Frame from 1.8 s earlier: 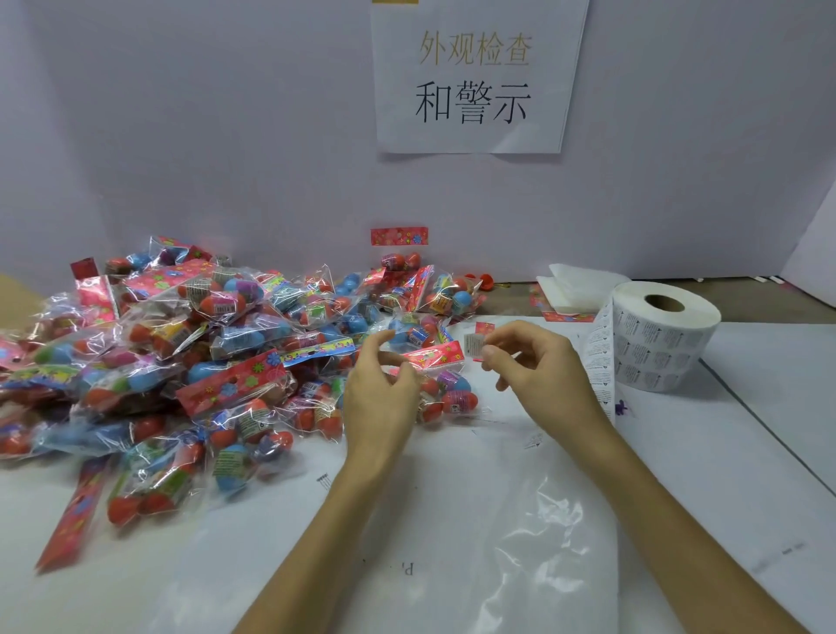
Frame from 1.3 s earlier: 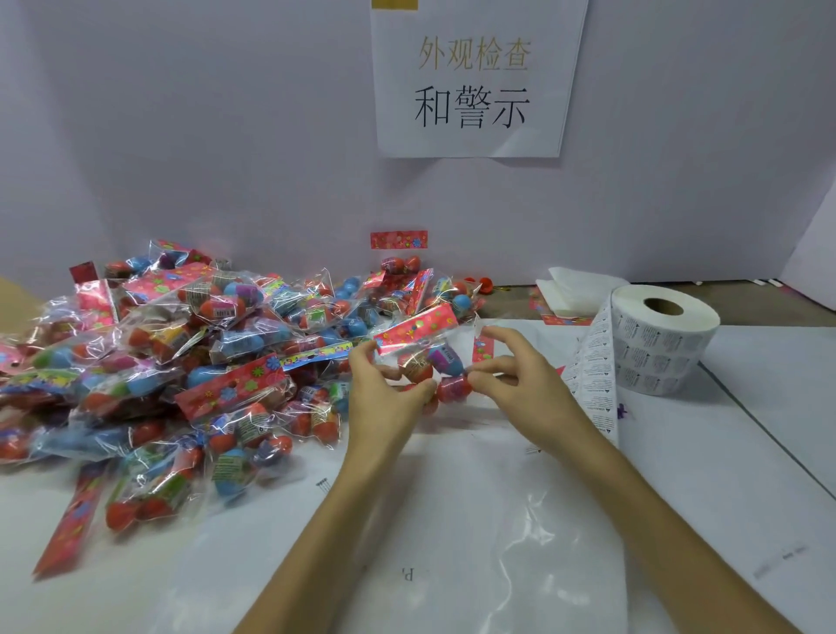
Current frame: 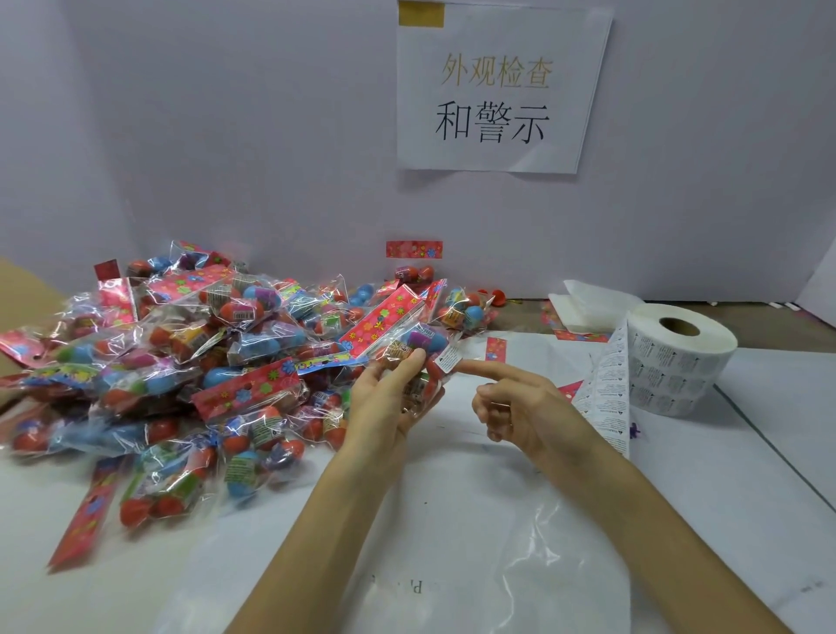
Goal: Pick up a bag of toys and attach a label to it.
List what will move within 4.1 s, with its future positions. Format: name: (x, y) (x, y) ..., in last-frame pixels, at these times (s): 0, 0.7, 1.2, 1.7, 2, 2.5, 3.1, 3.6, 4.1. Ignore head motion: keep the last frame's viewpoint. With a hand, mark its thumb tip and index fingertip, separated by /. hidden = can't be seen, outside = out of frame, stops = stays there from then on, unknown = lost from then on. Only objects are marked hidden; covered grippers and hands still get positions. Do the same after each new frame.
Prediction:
toy bag with red header: (405, 349) (405, 351) (401, 355) (445, 355) (444, 354) (444, 349) (453, 351) (446, 349) (462, 353)
small white printed label: (448, 358) (445, 364) (439, 360) (480, 385) (483, 384) (466, 377) (475, 377) (468, 378) hidden
left hand: (424, 352)/(418, 349) (436, 363)/(412, 354) (430, 367)/(416, 361) (476, 381)/(454, 362) (472, 381)/(453, 360) (460, 366)/(432, 343) (474, 389)/(456, 357) (463, 369)/(445, 353) (485, 397)/(462, 357)
right hand: (478, 391)/(448, 366) (473, 390)/(449, 360) (468, 399)/(487, 330) (483, 363)/(483, 369) (489, 362)/(482, 374) (475, 375)/(473, 358) (484, 370)/(481, 372) (472, 378)/(475, 365) (472, 373)/(490, 375)

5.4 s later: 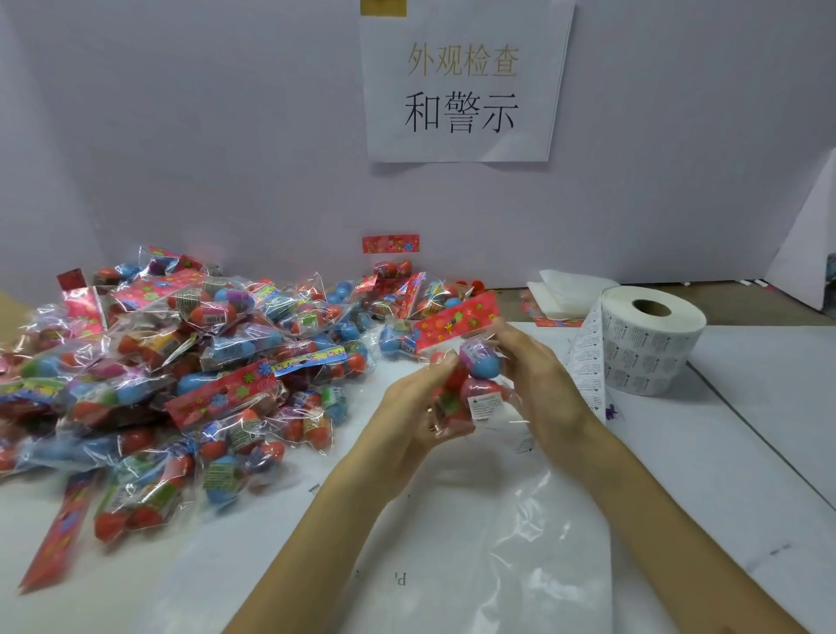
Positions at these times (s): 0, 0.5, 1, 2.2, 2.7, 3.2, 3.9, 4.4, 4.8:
toy bag with red header: (466, 366) (451, 383) (469, 365) hidden hidden hidden hidden hidden hidden
toy bag with blue-green header: (398, 341) (398, 341) (398, 341) (398, 341) (398, 341) (398, 341) (413, 343) (458, 346) (478, 374)
small white printed label: (486, 407) (464, 430) hidden hidden hidden hidden hidden hidden hidden
left hand: (458, 352)/(474, 362) (442, 367)/(446, 375) (498, 402)/(470, 347) unknown
right hand: (487, 318)/(461, 333) (457, 366)/(463, 365) (462, 344)/(462, 350) unknown

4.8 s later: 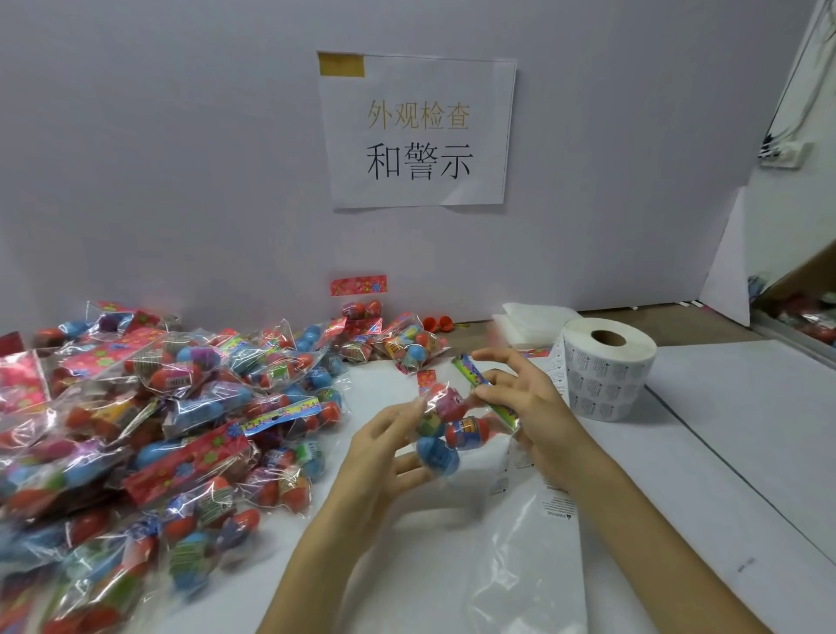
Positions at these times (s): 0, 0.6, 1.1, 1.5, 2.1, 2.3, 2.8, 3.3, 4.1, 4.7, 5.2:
toy bag with blue-green header: (456, 418) (431, 423) (452, 438) (448, 444) (427, 444) (434, 441) (439, 431) (423, 429) (427, 437) (424, 428) (429, 425)
left hand: (432, 406)/(436, 412) (423, 436)/(409, 439) (453, 427)/(451, 420) (441, 431)/(433, 427) (416, 413)/(414, 417) (421, 415)/(416, 414) (459, 468)/(438, 416) (443, 459)/(427, 416) (414, 406)/(424, 419) (426, 407)/(425, 405) (418, 404)/(425, 405)
right hand: (474, 390)/(468, 358) (438, 402)/(437, 397) (440, 407)/(444, 412) (442, 398)/(442, 401) (441, 412)/(447, 416) (444, 409)/(452, 416) (450, 389)/(457, 408) (447, 397)/(435, 397) (443, 402)/(437, 408) (452, 391)/(434, 383) (446, 390)/(444, 403)

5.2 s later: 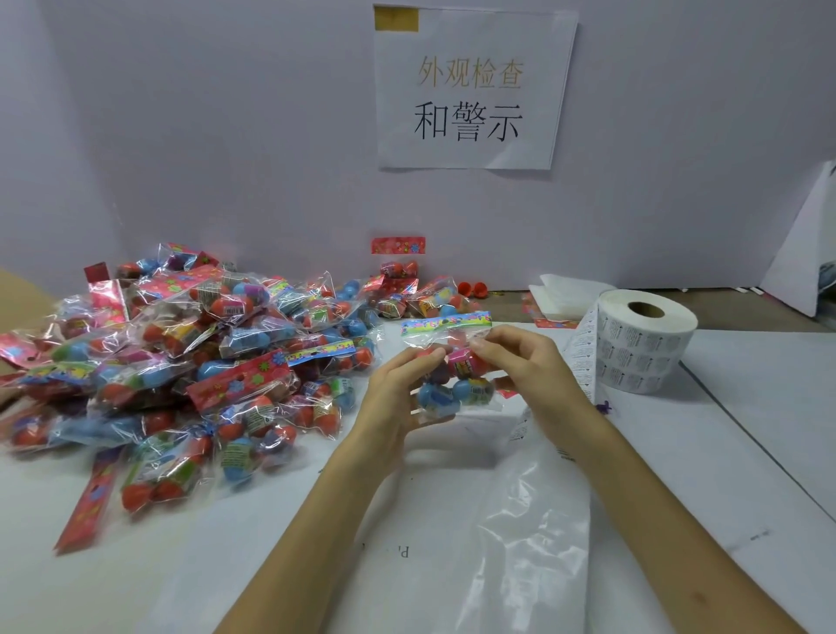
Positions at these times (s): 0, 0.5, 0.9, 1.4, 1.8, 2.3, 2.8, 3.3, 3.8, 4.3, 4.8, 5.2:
toy bag with blue-green header: (452, 366) (448, 377) stops
small white printed label: hidden hidden hidden hidden (474, 350) (465, 359) (468, 365) (472, 384) (473, 388) (448, 366) (434, 341) (461, 350)
white backing strip of label roll: (550, 452) (550, 452) (550, 452) (512, 409) (476, 401) (470, 401) (473, 406) (472, 421) (475, 425) (479, 425) (526, 428) (519, 427)
left hand: (444, 349)/(451, 353) (428, 343)/(446, 359) (411, 348)/(423, 355) (431, 356)/(424, 330) (474, 364)/(435, 335) (468, 371)/(464, 355) (466, 366)/(466, 358) (470, 386)/(470, 378) (469, 386)/(473, 384) (437, 358)/(444, 359) (437, 333)/(430, 344) (447, 350)/(426, 350)
right hand: (472, 339)/(469, 351) (466, 354)/(464, 356) (518, 333)/(535, 294) (510, 361)/(525, 337) (493, 338)/(479, 341) (473, 350)/(472, 348) (469, 374)/(468, 371) (470, 391)/(467, 391) (472, 398)/(468, 397) (469, 389)/(479, 402) (494, 320)/(493, 355) (463, 348)/(464, 354)

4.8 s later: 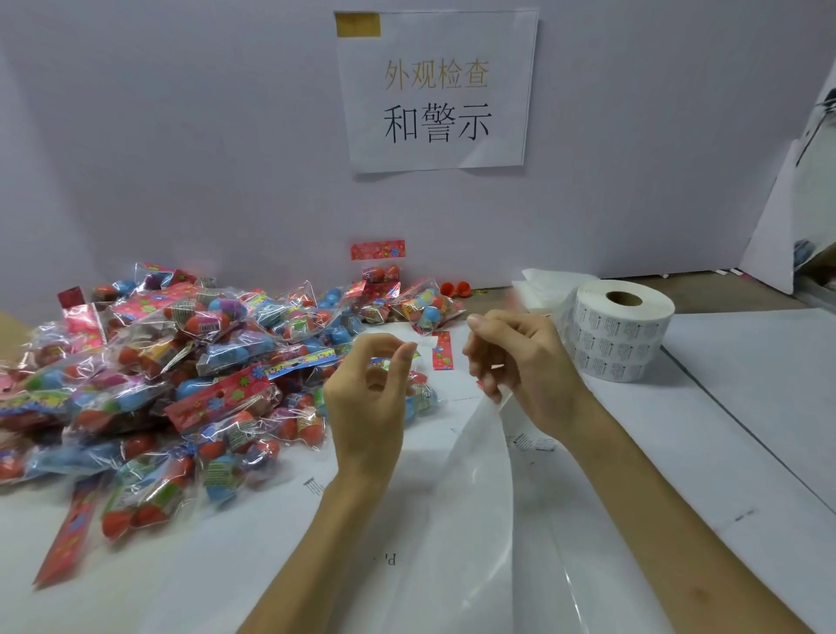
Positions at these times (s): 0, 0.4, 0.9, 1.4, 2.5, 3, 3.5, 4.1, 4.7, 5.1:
toy bag with blue-green header: (405, 391) (405, 391) (398, 386) (430, 385) (440, 359) (442, 376) (437, 384) (424, 384) (362, 356) (355, 355)
small white printed label: (409, 345) (438, 352) (464, 342) (449, 337) (477, 314) (473, 315) (465, 313) (463, 314) (410, 352) (404, 355)
white backing strip of label roll: (486, 429) (480, 429) (499, 458) stops
left hand: (410, 337)/(405, 348) (422, 353)/(404, 355) (392, 378)/(370, 351) (429, 396)/(391, 352) (435, 385)/(423, 358) (436, 380)/(428, 365) (452, 382)/(442, 366) (439, 370)/(436, 369) (380, 346)/(388, 349) (376, 345)/(383, 345)
right hand: (466, 320)/(468, 356) (439, 350)/(440, 356) (470, 340)/(468, 347) (450, 361)/(453, 338) (447, 349)/(473, 318) (451, 355)/(476, 316) (445, 358)/(469, 313) (446, 355)/(466, 314) (447, 343)/(417, 355) (434, 355)/(410, 352)

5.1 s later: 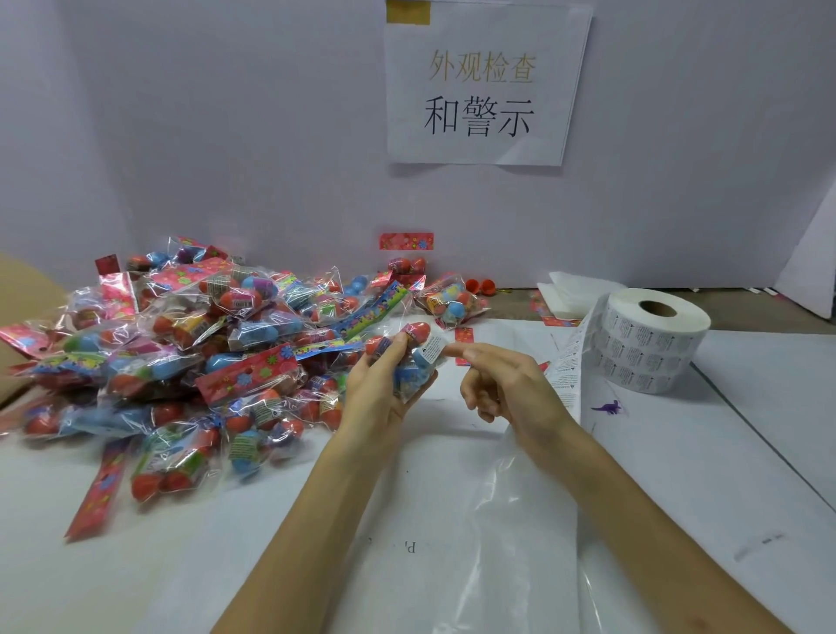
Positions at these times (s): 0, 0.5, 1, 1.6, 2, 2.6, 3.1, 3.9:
toy bag with blue-green header: (397, 341) (391, 343) (389, 340) (432, 341) stops
small white printed label: (432, 346) (429, 343) (427, 347) (469, 364) stops
left hand: (405, 335)/(410, 336) (423, 341)/(401, 337) (419, 347)/(398, 336) (459, 371)/(444, 349) (459, 372)/(448, 350) (460, 361)/(449, 348) (474, 382)/(451, 348) (466, 382)/(447, 348)
right hand: (464, 349)/(439, 344) (455, 359)/(435, 337) (457, 366)/(436, 335) (454, 352)/(464, 350) (479, 342)/(471, 363) (471, 341)/(471, 365) (466, 354)/(469, 365) (472, 345)/(475, 367)

